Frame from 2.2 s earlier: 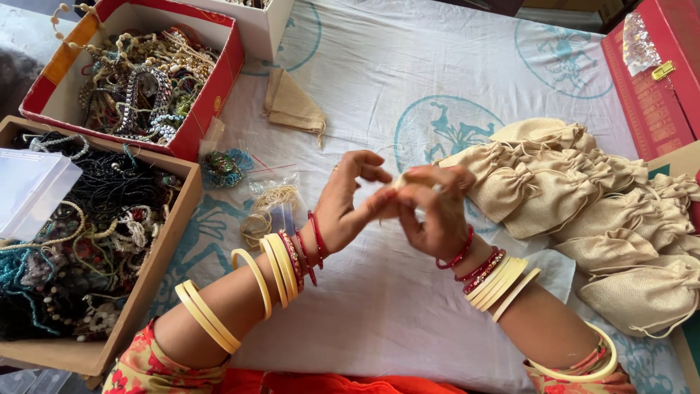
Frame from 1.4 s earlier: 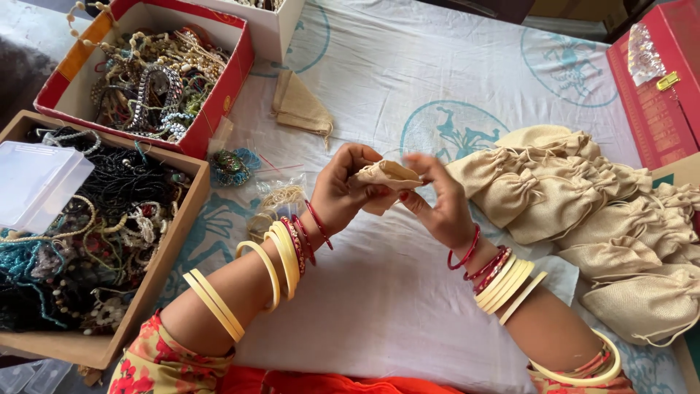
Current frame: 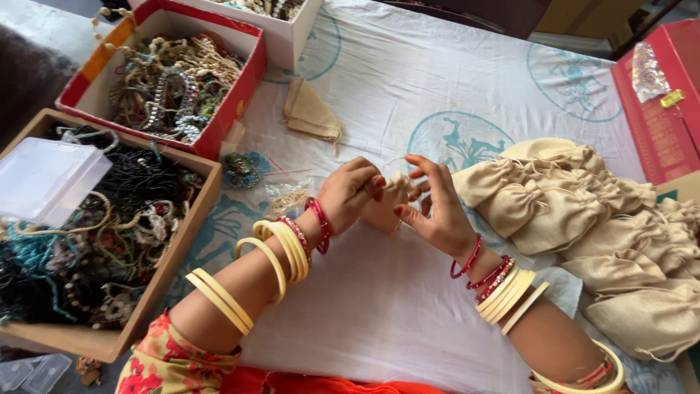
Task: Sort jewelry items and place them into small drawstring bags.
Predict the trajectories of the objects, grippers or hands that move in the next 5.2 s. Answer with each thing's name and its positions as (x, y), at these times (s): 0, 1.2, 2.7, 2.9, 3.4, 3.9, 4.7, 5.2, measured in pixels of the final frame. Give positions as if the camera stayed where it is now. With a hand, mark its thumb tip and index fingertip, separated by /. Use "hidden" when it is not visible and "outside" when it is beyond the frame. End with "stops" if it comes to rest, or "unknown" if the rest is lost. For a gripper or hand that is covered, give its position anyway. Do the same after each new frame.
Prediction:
beige drawstring pouch: (392, 200) (519, 150) stops
beige drawstring pouch: (311, 112) (311, 112) (356, 178) (388, 182) (367, 202) (363, 205) (378, 207) (375, 199)
small plastic packet with blue jewelry: (298, 220) (298, 220) (298, 220) (298, 220) (298, 220) (298, 224) (443, 191) (411, 204)
left hand: (380, 180)/(377, 189) (313, 154)/(306, 128) (380, 202)/(376, 199) (382, 189)/(374, 185) (338, 169)/(331, 161) (311, 215)/(305, 195) (423, 257)/(413, 214) (399, 223)/(387, 215)
right hand: (395, 209)/(405, 162) (420, 201)/(404, 202) (395, 219)/(388, 199) (396, 217)/(396, 197) (397, 219)/(408, 214) (400, 226)/(408, 218) (437, 203)/(430, 195) (416, 219)/(412, 209)

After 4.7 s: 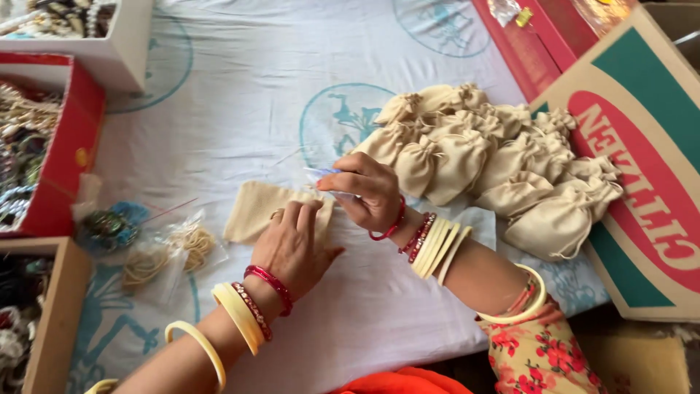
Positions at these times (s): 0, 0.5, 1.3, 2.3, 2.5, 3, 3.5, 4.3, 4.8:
beige drawstring pouch: (273, 212) (270, 204) (256, 196) (312, 203) (313, 206) (310, 203) (301, 201) (282, 241) (300, 198)
small plastic packet with blue jewelry: (327, 181) (295, 206) hidden hidden hidden hidden hidden hidden hidden
left hand: (340, 245)/(318, 204) (307, 219)/(293, 214) (295, 205)/(290, 201) (329, 220)/(309, 179) (322, 224)/(319, 196) (320, 215)/(314, 192) (285, 192)/(278, 182) (232, 161)/(253, 156) (306, 213)/(291, 195)
right hand: (334, 189)/(322, 184) (317, 212)/(308, 205) (306, 212)/(308, 201) (329, 207)/(329, 201) (324, 219)/(327, 204) (327, 206)/(326, 198) (323, 201)/(326, 193) (328, 286)/(315, 284) (315, 207)/(324, 160)

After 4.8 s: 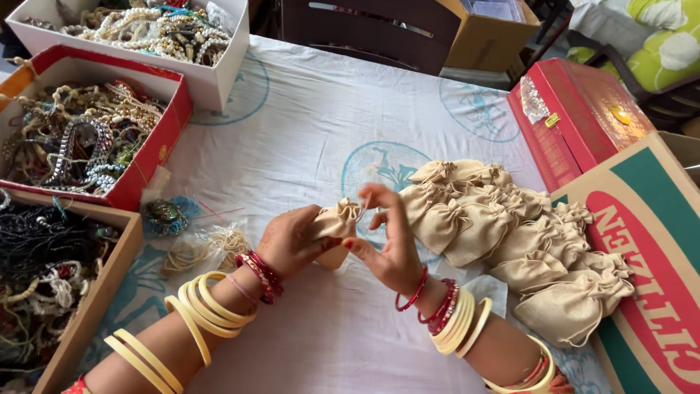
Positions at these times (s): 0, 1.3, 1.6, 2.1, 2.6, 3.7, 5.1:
beige drawstring pouch: (334, 228) (413, 175) stops
clear zip bag of cream beads: (227, 243) (227, 243) (227, 243) (227, 243) (227, 243) (285, 228) (232, 198)
left hand: (336, 242)/(325, 224) (328, 232)/(323, 213) (343, 244)/(346, 212) (327, 222)/(331, 220) (25, 186)/(63, 186) (287, 220)/(279, 210) (194, 218)/(201, 201)
right hand: (352, 236)/(367, 197) (395, 225)/(407, 213) (367, 230)/(374, 229) (354, 234)/(360, 216) (332, 259)/(327, 236) (323, 253)/(311, 239) (327, 252)/(317, 239)

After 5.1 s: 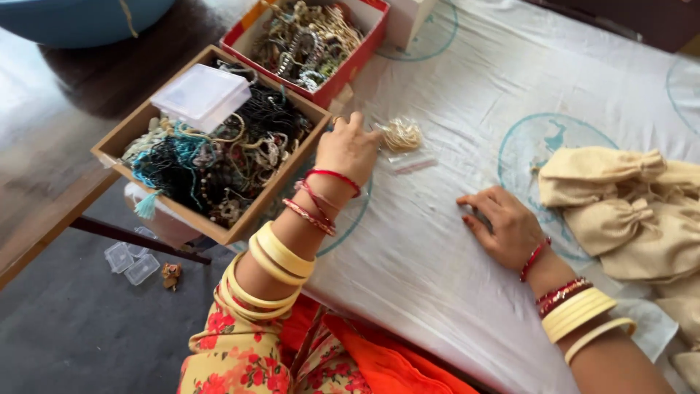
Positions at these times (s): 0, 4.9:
right hand: (467, 218)/(463, 202) (539, 215)/(541, 196)

